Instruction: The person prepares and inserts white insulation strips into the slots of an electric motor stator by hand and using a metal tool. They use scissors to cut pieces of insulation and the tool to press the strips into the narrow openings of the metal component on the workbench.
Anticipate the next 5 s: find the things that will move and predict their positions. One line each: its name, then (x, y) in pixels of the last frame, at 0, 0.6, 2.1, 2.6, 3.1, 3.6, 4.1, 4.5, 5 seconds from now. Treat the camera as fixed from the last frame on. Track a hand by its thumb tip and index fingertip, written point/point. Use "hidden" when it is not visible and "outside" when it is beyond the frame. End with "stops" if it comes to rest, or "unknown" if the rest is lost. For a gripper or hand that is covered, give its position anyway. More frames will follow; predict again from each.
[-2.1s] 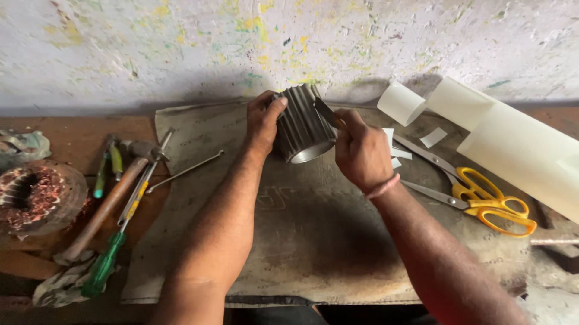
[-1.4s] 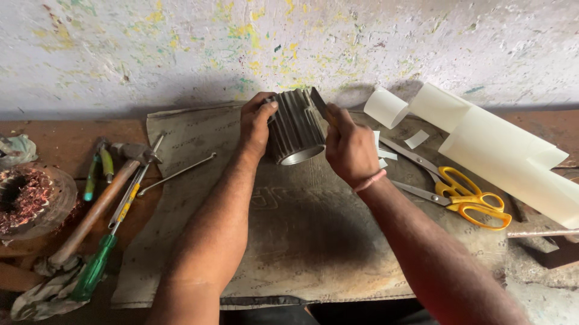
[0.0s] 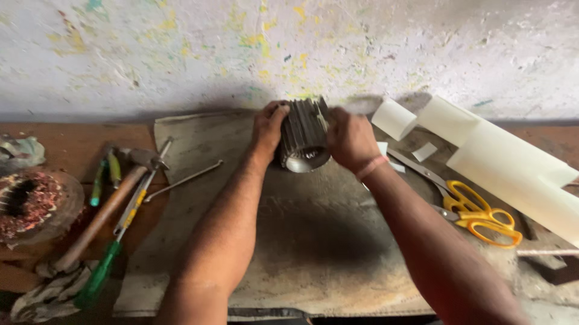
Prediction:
flat metal hacksaw blade: (324, 107) (328, 114) (348, 125) (332, 129) (329, 119) (330, 114) (326, 118) (324, 113) (322, 114)
left hand: (285, 109)/(289, 107) (292, 107)/(295, 104) (292, 111)/(294, 106) (292, 110)/(295, 106) (295, 109)/(295, 97) (307, 118)/(298, 101) stops
right hand: (336, 127)/(330, 121) (338, 128)/(332, 120) (356, 146)/(356, 144) (341, 139)/(341, 129) (341, 133)/(333, 113) (333, 129)/(327, 112) (330, 129)/(328, 116) (324, 117)/(323, 111) (324, 119)/(323, 115)

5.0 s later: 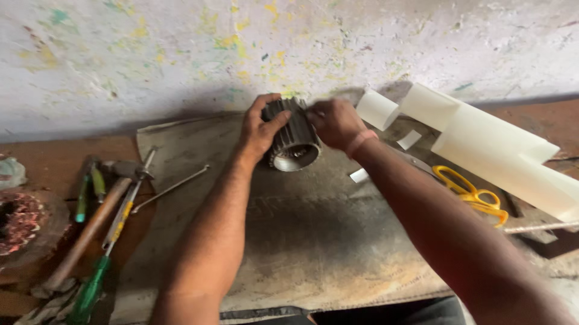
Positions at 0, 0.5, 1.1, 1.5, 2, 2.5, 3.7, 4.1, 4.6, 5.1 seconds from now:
ribbed metal motor stator housing: (292, 135) (293, 136) (295, 136) (296, 137) (295, 137) (296, 137) (294, 157) (306, 140) (313, 150) (311, 149)
flat metal hacksaw blade: (308, 110) (308, 107) (311, 114) (308, 107) (339, 86) (347, 132) (345, 167) (356, 163) (351, 146) (345, 147)
left hand: (289, 114)/(281, 96) (293, 117)/(285, 99) (293, 115)/(286, 97) (295, 116)/(287, 98) (292, 116)/(285, 98) (292, 115)/(273, 88) (267, 182)/(312, 127) (308, 173)/(304, 112) (319, 177)/(315, 111) (317, 177)/(311, 113)
right hand: (309, 115)/(309, 111) (310, 109)/(309, 105) (319, 124)/(317, 115) (313, 110)/(309, 108) (332, 87)/(332, 82) (352, 141)/(351, 141) (351, 183)/(351, 169) (360, 183)/(361, 165) (356, 165)/(359, 147) (351, 166)/(353, 143)

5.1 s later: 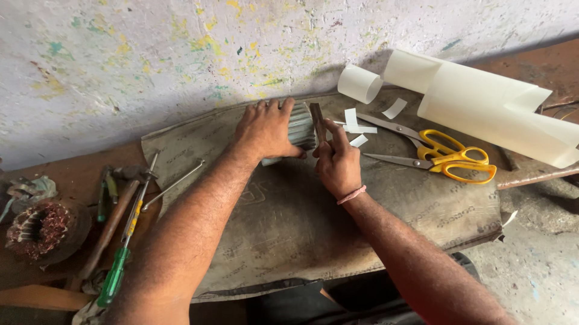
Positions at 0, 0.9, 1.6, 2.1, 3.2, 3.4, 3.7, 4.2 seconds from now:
flat metal hacksaw blade: (318, 125) (316, 126) (310, 111) (315, 130) (317, 138) (366, 102) (322, 131) (317, 132)
left hand: (300, 158)/(287, 97) (297, 146)/(287, 104) (299, 156)/(286, 100) (303, 168)/(290, 110) (299, 159)/(289, 105) (306, 163)/(295, 104) (302, 161)/(290, 101) (302, 162)/(289, 102)
right hand: (326, 143)/(326, 120) (327, 161)/(326, 122) (318, 129)/(313, 101) (325, 146)/(318, 119) (320, 147)/(318, 123) (368, 134)/(366, 110) (333, 156)/(332, 127) (325, 157)/(325, 130)

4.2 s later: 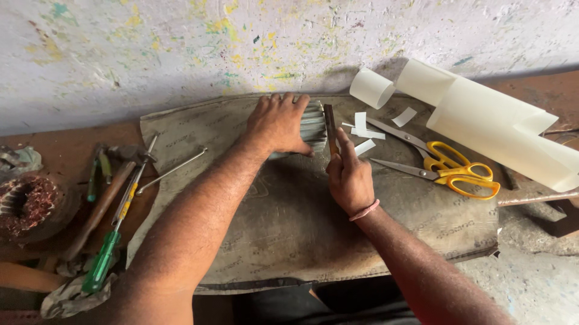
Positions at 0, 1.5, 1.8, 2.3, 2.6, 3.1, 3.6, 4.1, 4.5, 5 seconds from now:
flat metal hacksaw blade: (331, 129) (323, 105) (322, 100) (322, 150) (327, 126) (329, 130) (325, 116) (328, 129) (376, 125) (408, 139)
yellow-handled scissors: (441, 177) (441, 177) (441, 177) (441, 177) (441, 177) (441, 177) (441, 177) (441, 177) (441, 177) (455, 189)
left hand: (311, 158)/(303, 96) (304, 144)/(298, 97) (306, 147)/(297, 98) (308, 152)/(301, 93) (309, 154)/(302, 92) (309, 157)/(301, 94) stops
right hand: (337, 155)/(341, 128) (331, 130)/(331, 101) (328, 131)/(330, 98) (324, 161)/(324, 144) (323, 153)/(327, 147) (335, 153)/(337, 120) (329, 126)/(317, 109) (336, 147)/(333, 122) (393, 133)/(386, 119) (397, 169)/(389, 160)

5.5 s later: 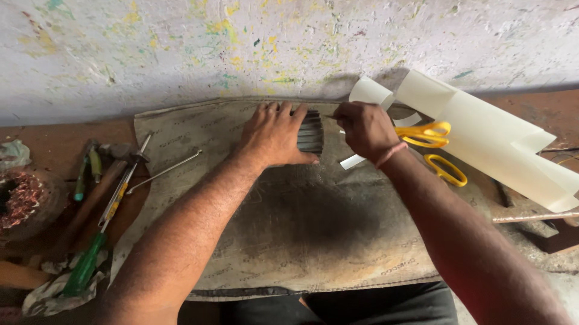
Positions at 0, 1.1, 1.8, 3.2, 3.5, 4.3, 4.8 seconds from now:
yellow-handled scissors: (398, 132) (401, 121) (410, 132) (418, 167) (410, 124) (408, 109) (410, 143)
right hand: (339, 119)/(337, 116) (332, 112)/(331, 109) (336, 121)/(333, 121) (352, 129)/(352, 126) (335, 111)/(340, 108) (330, 107)/(331, 106) (340, 126)/(341, 130)

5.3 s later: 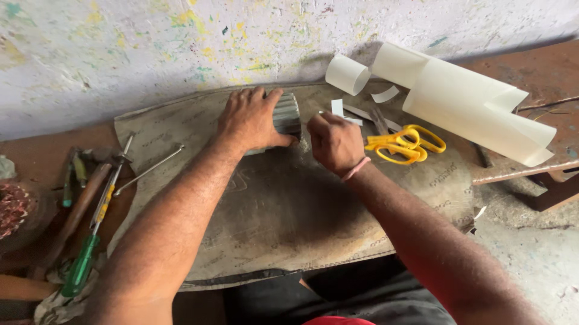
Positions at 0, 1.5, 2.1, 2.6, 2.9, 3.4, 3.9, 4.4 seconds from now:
yellow-handled scissors: (370, 143) (375, 151) (373, 121) (365, 107) (364, 104) (366, 100) (366, 98) (368, 105)
left hand: (290, 147)/(275, 88) (275, 139)/(283, 81) (288, 148)/(280, 84) (287, 149)/(278, 88) (288, 149)/(277, 87) (288, 148)/(279, 88) (288, 150)/(278, 87) (284, 147)/(278, 89)
right hand: (314, 132)/(314, 133) (322, 133)/(327, 135) (315, 99)/(316, 98) (306, 94)/(305, 96) (305, 92)/(306, 91) (303, 90)/(304, 91) (301, 92)/(303, 90) (307, 97)/(306, 100)

